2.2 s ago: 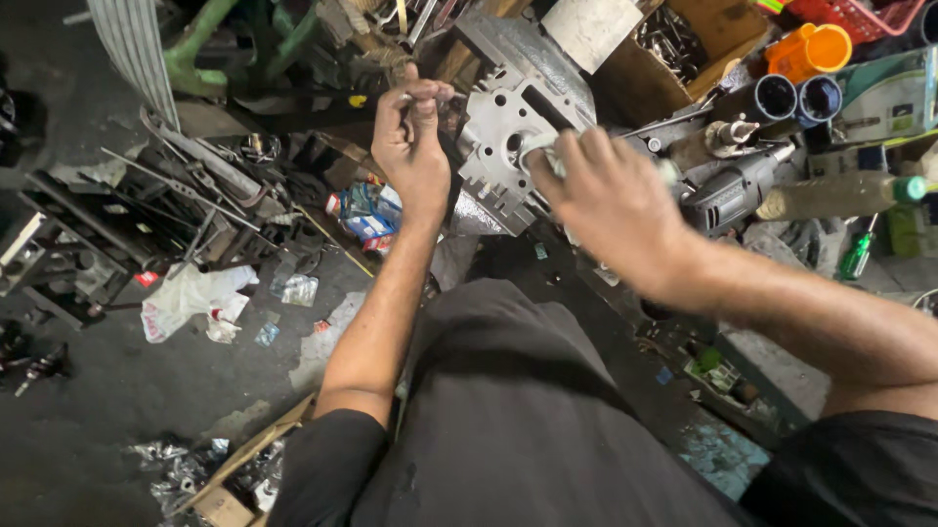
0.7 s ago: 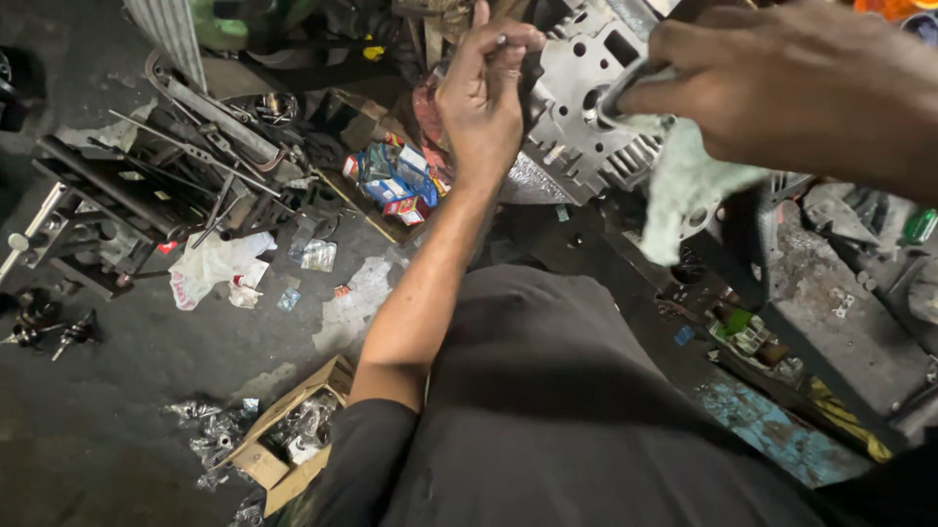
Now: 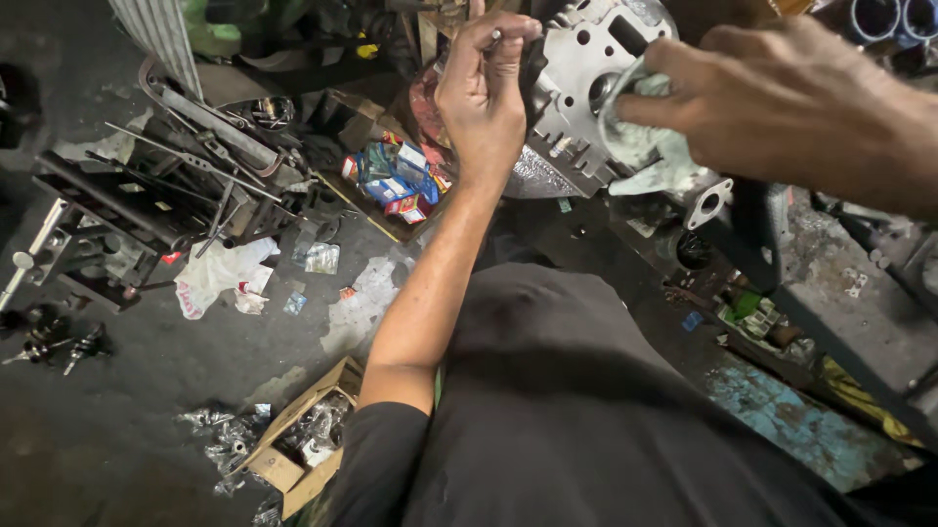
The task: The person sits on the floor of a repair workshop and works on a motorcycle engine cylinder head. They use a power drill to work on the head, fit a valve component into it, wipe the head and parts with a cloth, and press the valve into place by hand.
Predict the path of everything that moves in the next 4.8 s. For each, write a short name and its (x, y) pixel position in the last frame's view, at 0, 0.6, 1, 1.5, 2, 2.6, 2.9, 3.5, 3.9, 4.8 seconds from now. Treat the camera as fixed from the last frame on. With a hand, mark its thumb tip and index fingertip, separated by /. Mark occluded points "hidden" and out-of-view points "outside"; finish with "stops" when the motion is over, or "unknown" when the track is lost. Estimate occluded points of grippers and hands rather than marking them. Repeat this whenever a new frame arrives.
pale green cloth rag: (648, 143) (759, 176) (712, 251) (821, 263) (673, 88) (655, 80) (657, 81) (690, 110) (690, 149) (683, 90)
steel engine valve: (504, 34) (512, 38) (545, 125) (585, 235) (553, 166) (533, 159) (537, 160) (544, 153) (543, 149) hidden
left hand: (514, 37)/(517, 33) (518, 45)/(520, 33) (696, 306)/(701, 263) (637, 231)/(621, 244) (520, 212)/(558, 156) (516, 168)/(539, 144) (521, 174)/(544, 146) (527, 158)/(548, 138) (532, 154)/(555, 139) (524, 142)/(554, 139)
right hand: (717, 112)/(639, 104) (790, 199)/(818, 82) (722, 330)/(751, 302) (872, 282)/(829, 246) (704, 143)/(686, 93) (685, 148)/(675, 106) (691, 139)/(677, 103) (712, 128)/(689, 95) (730, 121)/(692, 114) (687, 117)/(670, 88)

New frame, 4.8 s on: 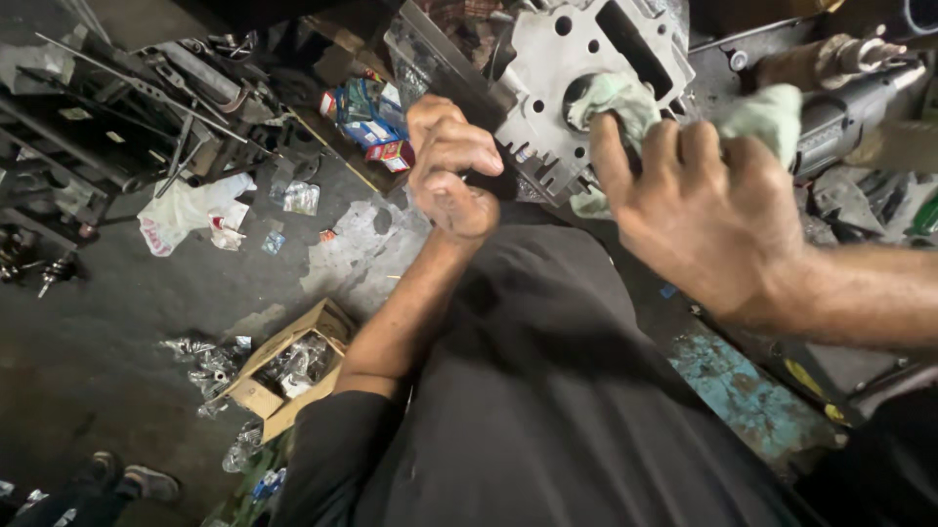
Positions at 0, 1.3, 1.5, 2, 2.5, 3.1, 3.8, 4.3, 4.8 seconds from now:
pale green cloth rag: (645, 114) (626, 104) (655, 144) (666, 105) (626, 166) (599, 275) (646, 348) (626, 222) (721, 290)
steel engine valve: hidden (409, 187) (409, 191) (409, 193) (422, 192) hidden hidden (474, 144) (462, 122)
left hand: (436, 179)/(486, 163) (407, 159)/(466, 146) (408, 161)/(464, 150) (413, 161)/(469, 156) (428, 157)/(475, 160) (475, 170)/(486, 174) (590, 294)/(554, 284) (441, 155)/(368, 55) (447, 115)/(411, 18)
right hand: (644, 148)/(633, 107) (661, 174)/(643, 155) (675, 149)/(658, 131) (686, 137)/(651, 111) (604, 171)/(601, 99) (664, 318)/(662, 309) (697, 443)/(706, 411) (657, 247)/(663, 218) (705, 277)/(648, 244)

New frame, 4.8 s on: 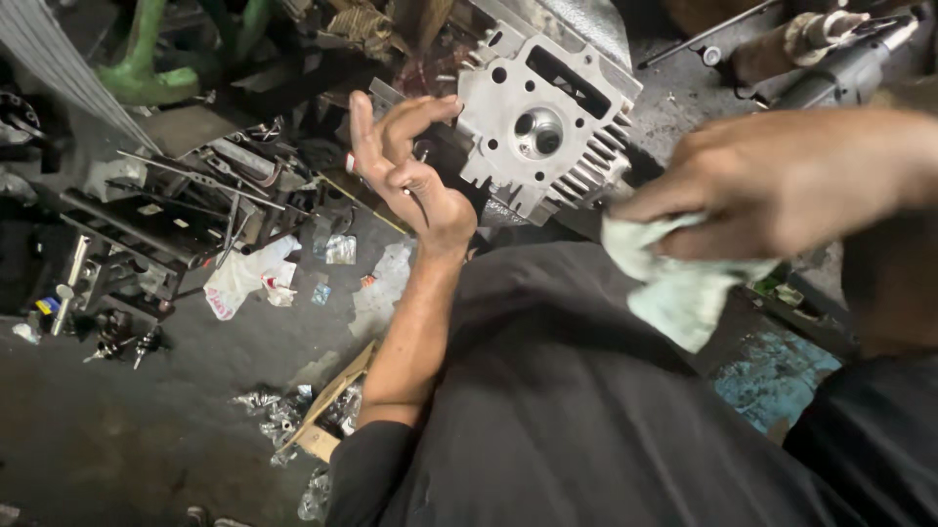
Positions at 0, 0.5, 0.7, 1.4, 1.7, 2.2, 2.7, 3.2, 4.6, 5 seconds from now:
pale green cloth rag: (677, 278) (693, 272) (655, 137) (713, 152) (729, 167) (725, 161) (674, 127) (589, 172) (704, 343) (759, 312)
steel engine valve: (416, 167) (409, 147) (383, 140) (365, 153) (376, 162) (372, 103) (373, 152) (397, 190) (523, 220) (766, 348)
left hand: (399, 165)/(360, 94) (384, 142)/(368, 89) (341, 148)/(344, 119) (294, 182)/(322, 157) (326, 188)/(324, 175) (275, 119)/(307, 89) (375, 122)/(358, 125) (411, 191)/(386, 161) (525, 216)/(526, 207) (736, 360)/(743, 359)
right hand: (655, 268)/(606, 244) (773, 334)/(692, 336) (674, 182)/(668, 137) (672, 192)/(719, 135) (689, 213)/(737, 142) (692, 211)/(754, 135) (652, 149)/(671, 110) (629, 191)/(588, 165) (740, 361)/(734, 336) (854, 345)/(770, 301)

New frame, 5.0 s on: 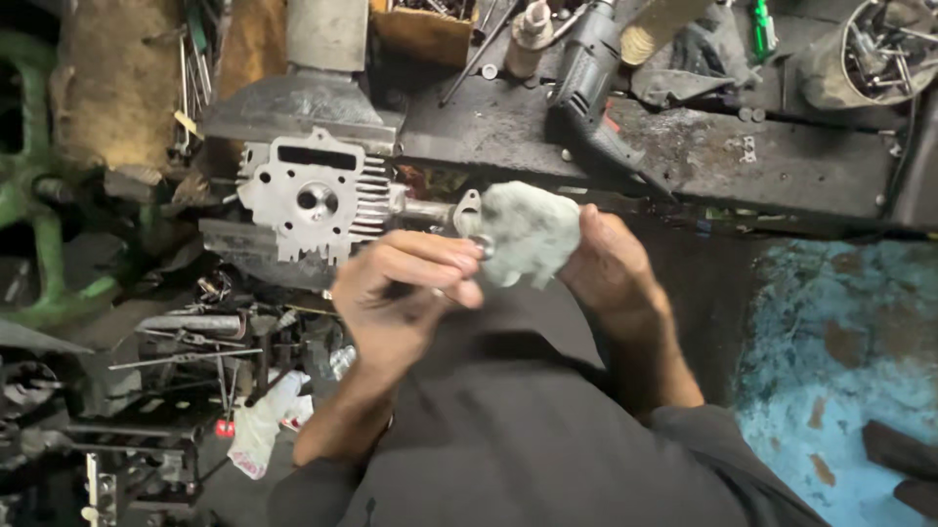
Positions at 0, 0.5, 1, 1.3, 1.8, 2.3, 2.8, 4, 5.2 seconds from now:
pale green cloth rag: (525, 231) (528, 194) (535, 197) (542, 220) (537, 235) (531, 269) (488, 94) hidden hidden
steel engine valve: (475, 255) (548, 229) (562, 244) (570, 252) (533, 230) (502, 259) (432, 205) (296, 159) (285, 163)
left hand: (471, 275)/(450, 271) (539, 258)/(547, 262) (574, 329)/(593, 338) (559, 245)/(572, 265) (505, 283)/(534, 244) (477, 278)/(494, 249) (406, 228)/(403, 195) (411, 294)/(395, 304) (364, 240)/(360, 203)
right hand: (599, 219)/(531, 219) (561, 230)/(546, 192) (570, 188)/(552, 157) (548, 248)/(527, 189) (534, 256)/(525, 247) (545, 275)/(534, 266) (500, 127)/(470, 86) (310, 151)/(286, 144) (331, 143)/(283, 168)

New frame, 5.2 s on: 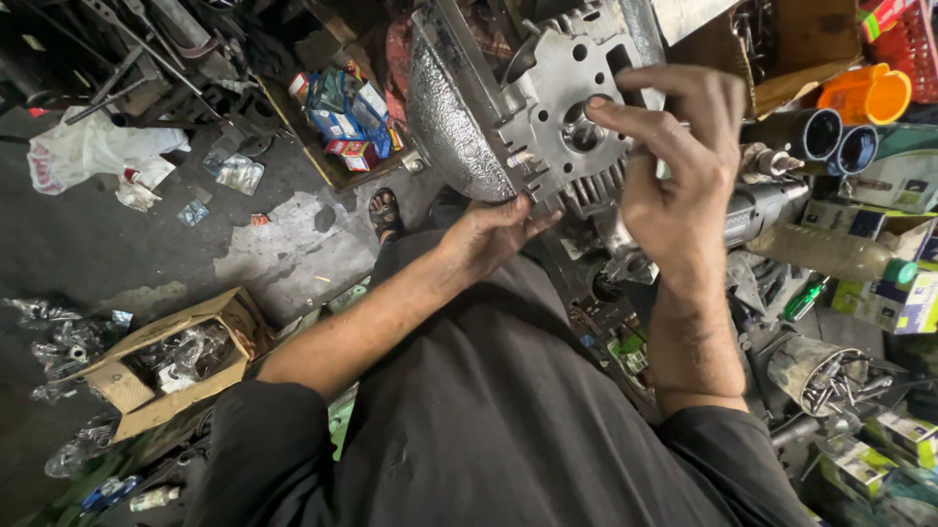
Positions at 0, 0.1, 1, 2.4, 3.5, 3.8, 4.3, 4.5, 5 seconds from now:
steel engine valve: (594, 110) (585, 129) (595, 128) (591, 129) (594, 122) stops
left hand: (521, 206)/(536, 166) (527, 201)/(536, 186) (525, 197)/(558, 158) (520, 192)/(566, 161) (522, 199)/(547, 167) (519, 201)/(543, 161) (522, 203)/(545, 163) (518, 201)/(545, 157) (517, 207)/(537, 172)
right hand: (646, 147)/(598, 118) (649, 146)/(595, 133) (617, 174)/(606, 113) (587, 225)/(588, 135) (636, 171)/(655, 76) (651, 177)/(631, 129) (604, 226)/(622, 145) (647, 199)/(613, 128) (584, 234)/(605, 144)

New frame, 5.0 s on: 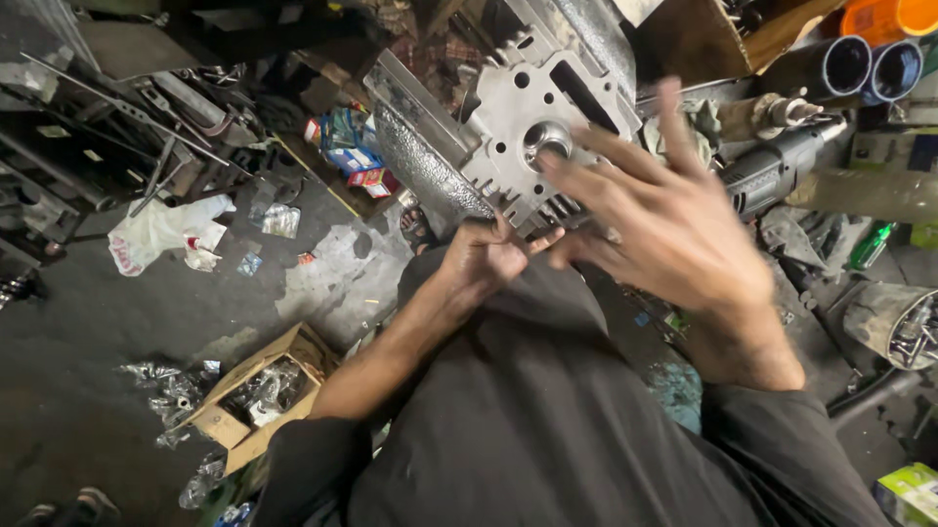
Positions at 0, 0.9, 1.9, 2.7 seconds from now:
left hand: (509, 225)/(526, 184) (506, 229)/(528, 190) (510, 214)/(511, 205) (511, 218)/(535, 180)
right hand: (554, 264)/(561, 169) (605, 208)/(589, 135) (616, 195)/(565, 133) (608, 190)/(636, 88)

